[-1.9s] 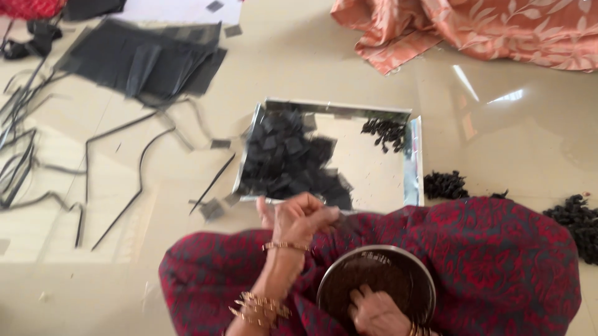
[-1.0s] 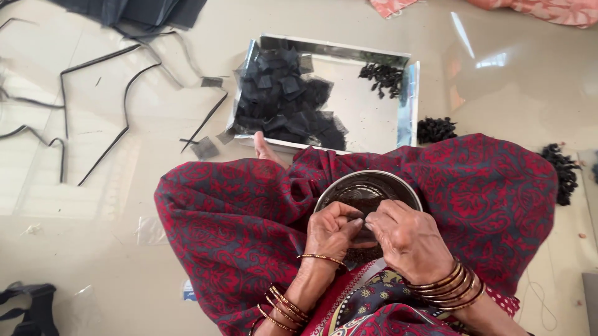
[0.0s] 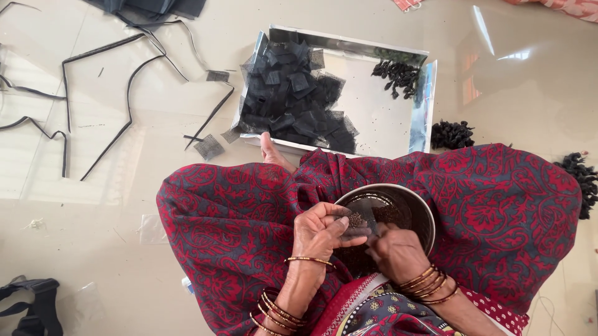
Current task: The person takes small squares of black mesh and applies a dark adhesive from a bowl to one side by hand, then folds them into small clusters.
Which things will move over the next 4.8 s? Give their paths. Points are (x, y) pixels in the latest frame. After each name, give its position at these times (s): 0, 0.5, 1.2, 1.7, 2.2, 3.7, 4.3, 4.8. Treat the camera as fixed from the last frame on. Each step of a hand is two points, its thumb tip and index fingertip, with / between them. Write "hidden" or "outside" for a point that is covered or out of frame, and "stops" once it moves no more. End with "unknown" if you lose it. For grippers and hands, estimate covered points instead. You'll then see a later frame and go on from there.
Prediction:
small black mesh square: (360, 221) (358, 224) (371, 223) (373, 230) (374, 238) (376, 227) stops
left hand: (346, 219)/(348, 212) (347, 221)/(350, 214) (357, 223)/(360, 217) (359, 229)/(362, 226) (359, 231)/(364, 230) (368, 238)/(368, 228) (369, 234)/(371, 231) (372, 233)/(370, 228)
right hand: (371, 251)/(374, 243) (389, 247)/(391, 246) (392, 231)/(386, 231) (391, 230)/(386, 235) (393, 238)/(388, 233) (386, 234)/(381, 221) (386, 233)/(387, 223) (386, 233)/(387, 224)

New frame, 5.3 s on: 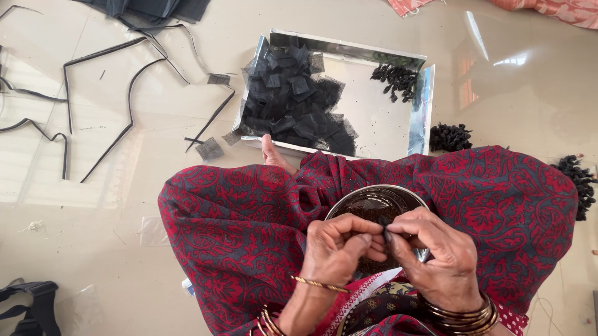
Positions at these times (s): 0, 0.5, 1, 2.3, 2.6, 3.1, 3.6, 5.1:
small black mesh square: (387, 235) (386, 242) (384, 226) (381, 242) (383, 244) (392, 238) (386, 238) (387, 265)
left hand: (370, 234)/(377, 232) (378, 243)/(377, 234) (375, 241)/(375, 232) (372, 245)/(369, 239) (372, 245)/(375, 239) (382, 243)/(381, 239) (382, 249)/(382, 242) (376, 281)/(382, 274)
right hand: (391, 233)/(394, 225) (392, 240)/(394, 232) (389, 239)/(391, 230) (388, 258)/(385, 222) (388, 264)/(387, 239) (399, 241)/(390, 223) (397, 243)/(390, 235) (397, 271)/(402, 282)

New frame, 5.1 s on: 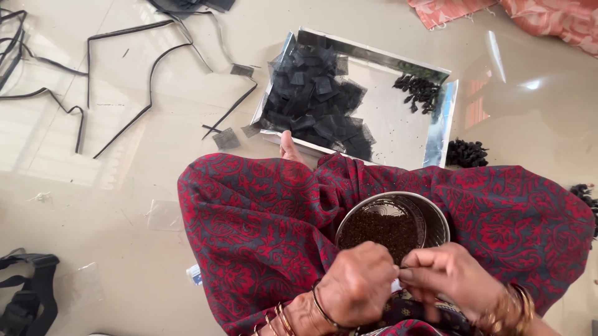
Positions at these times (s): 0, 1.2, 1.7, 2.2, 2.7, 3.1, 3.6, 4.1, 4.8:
small black mesh square: (397, 271) (393, 276) (388, 287) (388, 273) (389, 270) (388, 283) (392, 274) (384, 269) (390, 285)
left hand: (387, 285)/(394, 279) (382, 277)/(380, 275) (380, 290)/(383, 285) (385, 281)/(396, 270) (376, 268)/(379, 266) (378, 278)/(383, 280) (386, 299)/(386, 296) (371, 268)/(372, 273) (384, 293)/(384, 294)
right hand: (405, 278)/(409, 290) (402, 289)/(398, 249) (398, 297)/(406, 293) (396, 273)/(400, 290) (405, 268)/(407, 264) (418, 311)/(391, 274) (394, 293)/(401, 293) (412, 298)/(390, 268) (410, 307)/(398, 290)

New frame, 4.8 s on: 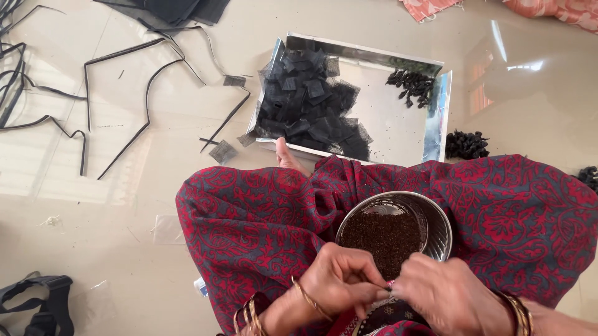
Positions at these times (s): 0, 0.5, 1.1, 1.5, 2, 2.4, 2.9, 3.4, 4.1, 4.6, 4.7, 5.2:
small black mesh square: (390, 287) (391, 270) (388, 274) (396, 253) (392, 112) (378, 95) hidden hidden hidden hidden hidden hidden
small black mesh square: hidden hidden hidden hidden hidden hidden hidden (358, 124) (381, 146) (377, 223) (376, 238) (378, 258)
left hand: (383, 296)/(383, 296) (379, 296)/(385, 275) (383, 275)/(381, 276) (382, 279)/(398, 254) (383, 114)/(387, 114) (379, 106)/(381, 109) (341, 120)/(340, 120) (361, 138)/(360, 133) (380, 155)/(376, 137) (380, 200)/(360, 202) (382, 207)/(371, 208) (372, 231)/(372, 228)
right hand: (412, 308)/(398, 291) (398, 268)/(406, 290) (408, 286)/(393, 263) (401, 254)/(413, 275) (388, 262)/(393, 275) (387, 263)/(393, 265) (374, 268)/(379, 252) (363, 267)/(365, 259) (386, 263)/(389, 257) (391, 256)/(393, 262) (393, 257)/(392, 262) (397, 260)/(396, 263)

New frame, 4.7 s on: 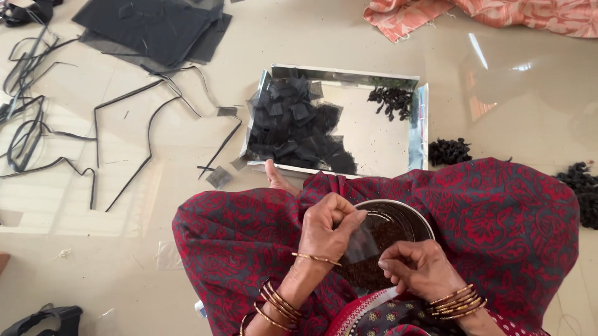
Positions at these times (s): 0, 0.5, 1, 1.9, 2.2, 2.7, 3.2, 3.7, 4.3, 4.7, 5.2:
small black mesh square: (360, 243) (364, 262) (367, 261) (369, 252) (365, 252) (358, 249) (365, 255) (370, 260) (370, 264) stops
left hand: (362, 214)/(353, 215) (358, 237)/(359, 235) (362, 257)/(363, 251) (363, 247)/(370, 244) (352, 242)/(364, 238) (342, 239)/(354, 236) (352, 246)/(365, 246) (359, 255)/(361, 252) (359, 260)/(360, 256) (353, 260)/(360, 258) (362, 272)/(366, 252)
right hand: (382, 262)/(382, 268) (380, 262)/(379, 265) (383, 260)/(383, 263) (381, 253)/(375, 242) (393, 241)/(394, 235) (379, 272)/(385, 262) (378, 253)/(372, 251) (383, 255)/(382, 256) (383, 263)/(381, 263) (392, 263)/(382, 259) (396, 259)/(382, 256)

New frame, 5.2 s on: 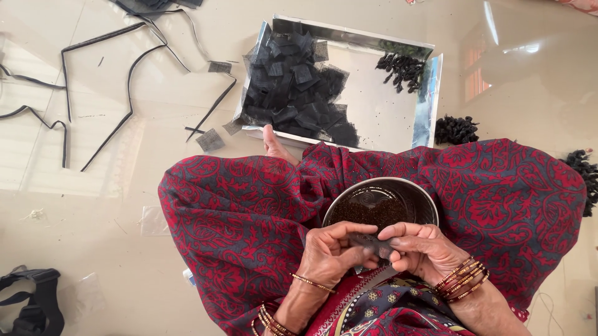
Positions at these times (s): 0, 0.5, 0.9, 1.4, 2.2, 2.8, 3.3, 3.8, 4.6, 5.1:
small black mesh square: (372, 245) (376, 240) (373, 236) (377, 240) (372, 242) (375, 234) (374, 233) (379, 238) (382, 253) (384, 251)
left hand: (369, 251)/(374, 231) (365, 238)/(367, 232) (367, 239)/(360, 235) (369, 242)/(366, 235) (359, 246)/(368, 235) (363, 239)/(371, 229) (358, 237)/(367, 221) (356, 235)/(362, 218) (372, 252)/(370, 249) (368, 250)/(369, 246)
right hand: (400, 239)/(385, 235) (385, 254)/(375, 234) (381, 245)/(380, 236) (381, 256)/(376, 235) (384, 252)/(381, 246) (383, 244)/(378, 234) (384, 239)/(378, 231) (376, 253)/(372, 230) (389, 248)/(384, 243) (393, 265)/(385, 231)

